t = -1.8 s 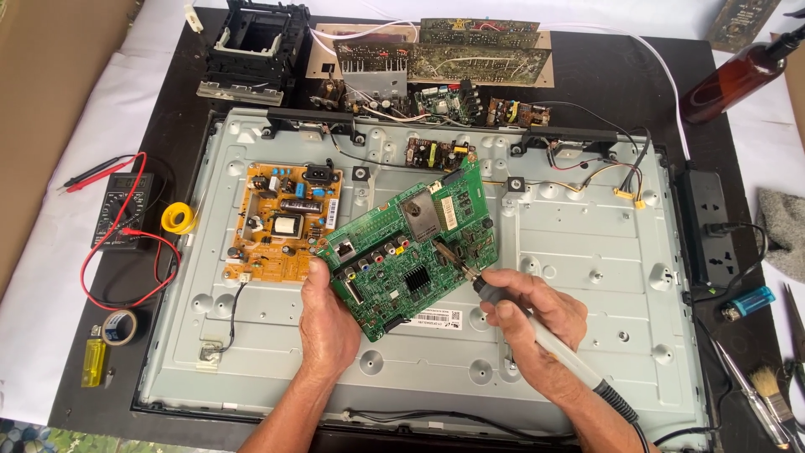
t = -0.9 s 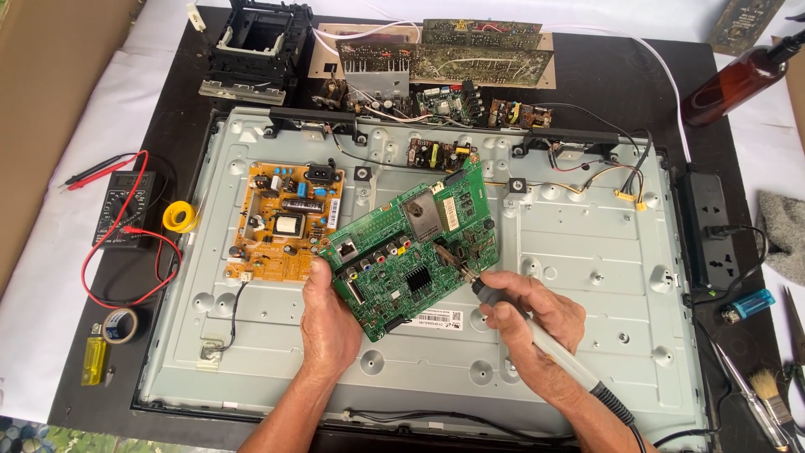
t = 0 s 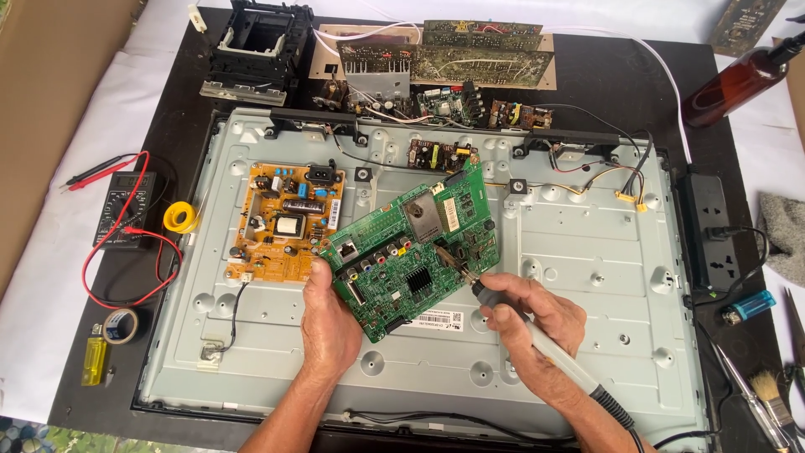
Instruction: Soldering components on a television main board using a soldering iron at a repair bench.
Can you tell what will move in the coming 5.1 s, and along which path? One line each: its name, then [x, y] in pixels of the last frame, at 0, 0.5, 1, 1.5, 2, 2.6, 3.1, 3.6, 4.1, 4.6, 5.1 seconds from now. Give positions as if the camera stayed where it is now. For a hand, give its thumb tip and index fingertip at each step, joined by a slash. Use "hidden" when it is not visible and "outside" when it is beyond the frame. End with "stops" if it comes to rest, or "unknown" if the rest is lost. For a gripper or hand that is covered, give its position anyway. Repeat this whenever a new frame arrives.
grey and white soldering iron: [531, 332] [532, 332] [528, 336] [536, 333] [537, 332] [536, 331] [547, 334] [551, 328] [559, 328] [571, 327] [561, 328]
right hand: [501, 309]/[489, 284] [502, 309]/[490, 285] [496, 309]/[486, 284] [507, 305]/[497, 283] [507, 305]/[497, 280] [506, 306]/[496, 283] [514, 303]/[502, 278] [517, 299]/[505, 291] [509, 300]/[505, 270] [506, 293]/[515, 267] [502, 293]/[507, 268]

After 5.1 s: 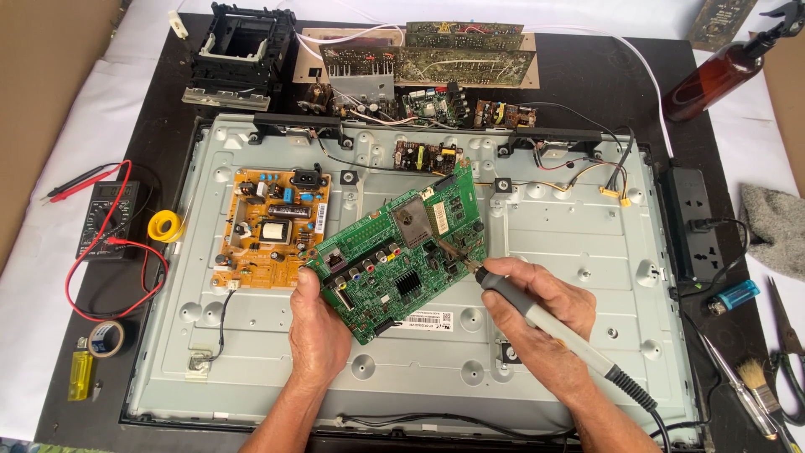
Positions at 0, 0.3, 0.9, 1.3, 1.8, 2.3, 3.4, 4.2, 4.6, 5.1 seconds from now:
grey and white soldering iron: [546, 323] [547, 323] [546, 322] [547, 323] [570, 335] [553, 369] [460, 342] [447, 341] stops
left hand: [302, 274]/[339, 247] [303, 273]/[340, 245] [301, 273]/[340, 244] [301, 275]/[339, 246] [305, 276]/[346, 247] [309, 280]/[348, 248] [292, 237]/[312, 229] [297, 224]/[312, 227] [296, 223]/[310, 227] [300, 252]/[338, 234]
right hand: [488, 291]/[492, 266] [486, 295]/[488, 268] [485, 296]/[487, 268] [484, 297]/[489, 269] [504, 311]/[515, 278] [481, 338]/[495, 293] [433, 301]/[419, 286] [434, 305]/[407, 291] [431, 309]/[403, 295] [418, 299]/[414, 295]

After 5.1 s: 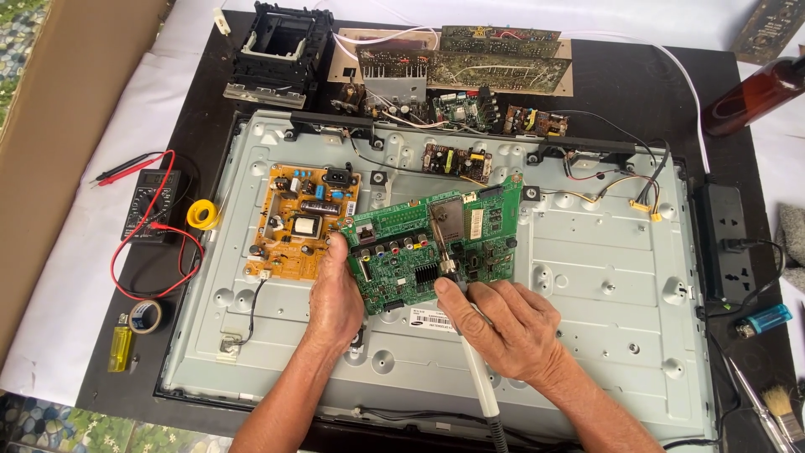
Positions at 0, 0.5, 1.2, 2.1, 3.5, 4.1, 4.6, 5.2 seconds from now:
grey and white soldering iron: [469, 332] [470, 334] [472, 339] [488, 347] [526, 327] [527, 328] [531, 326] [535, 320]
right hand: [443, 290]/[441, 285] [446, 291]/[443, 287] [447, 297]/[447, 291] [455, 313]/[464, 293] [475, 299]/[486, 271] [474, 297]/[485, 269] stops

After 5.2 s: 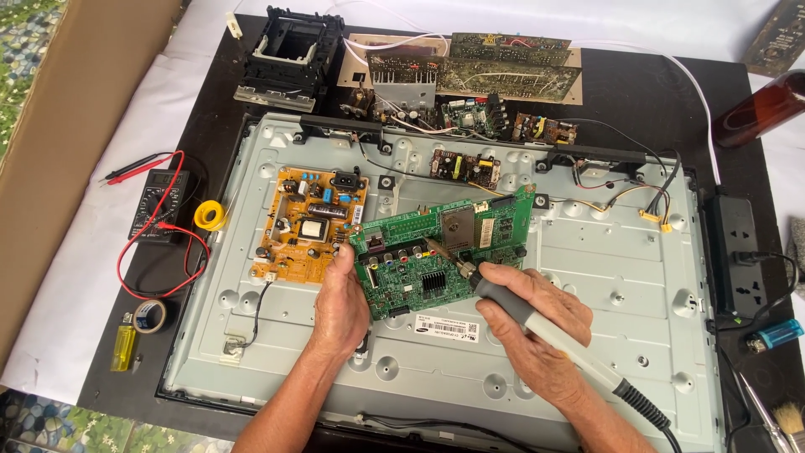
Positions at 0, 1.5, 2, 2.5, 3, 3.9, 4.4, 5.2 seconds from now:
grey and white soldering iron: [541, 328] [545, 328] [541, 329] [535, 320] [530, 320] [522, 324] [519, 323] [520, 318]
left hand: [344, 248]/[374, 235] [344, 250]/[369, 239] [344, 252]/[364, 237] [341, 249]/[358, 232] [342, 248]/[364, 232] [343, 250]/[362, 235] [343, 250]/[366, 235] [344, 251]/[368, 236]
right hand: [483, 301]/[492, 272] [484, 301]/[491, 269] [477, 302]/[484, 270] [476, 294]/[482, 263] [469, 297]/[477, 265] [460, 301]/[466, 269] [457, 301]/[463, 267] [452, 296]/[459, 261]

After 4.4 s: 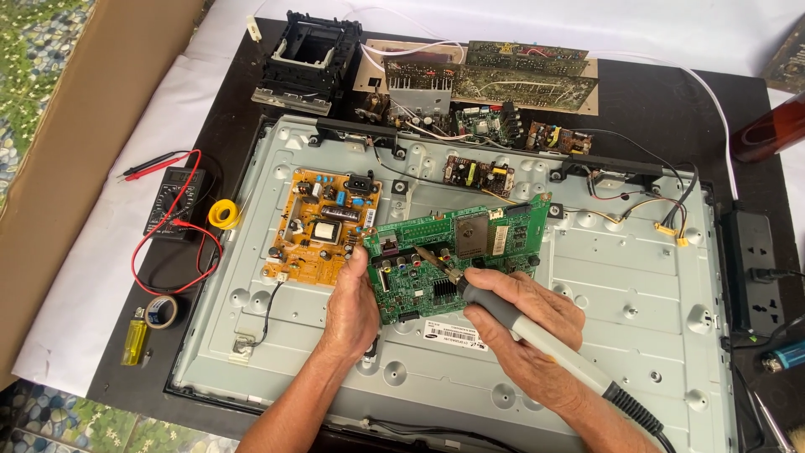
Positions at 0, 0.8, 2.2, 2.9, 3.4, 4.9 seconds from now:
grey and white soldering iron: [533, 335] [534, 330] [494, 345] [418, 361] [417, 363] [434, 368]
left hand: [355, 254]/[377, 239] [356, 255]/[380, 241] [369, 267]/[371, 249] [373, 271]/[375, 255] stops
right hand: [471, 310]/[477, 276] [466, 305]/[474, 269] [427, 316]/[438, 283] [397, 318]/[389, 309] [394, 323]/[389, 313] [401, 336]/[400, 315]

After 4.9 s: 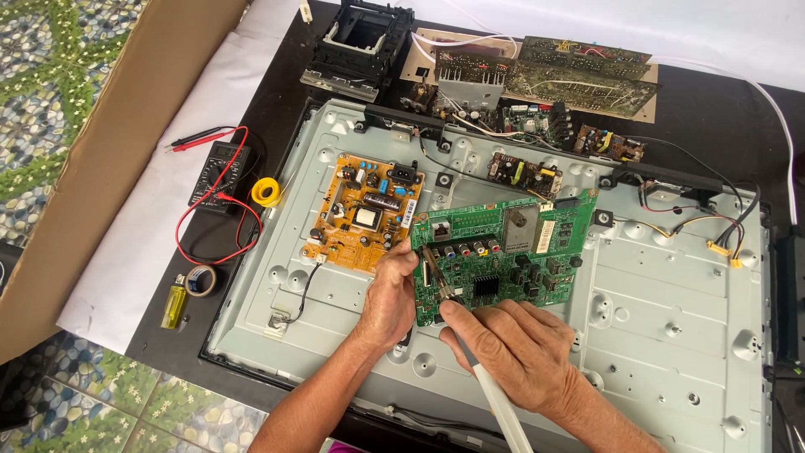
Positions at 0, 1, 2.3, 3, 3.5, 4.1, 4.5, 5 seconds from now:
grey and white soldering iron: [477, 362] [477, 360] [519, 372] [512, 373] [508, 374] [505, 376] [505, 376] [537, 389]
right hand: [443, 327]/[447, 305] [442, 324]/[446, 304] [469, 349]/[477, 315] [464, 349]/[471, 318] [460, 351]/[469, 319] [456, 353]/[465, 320] [457, 352]/[464, 322] [484, 360]/[496, 327]

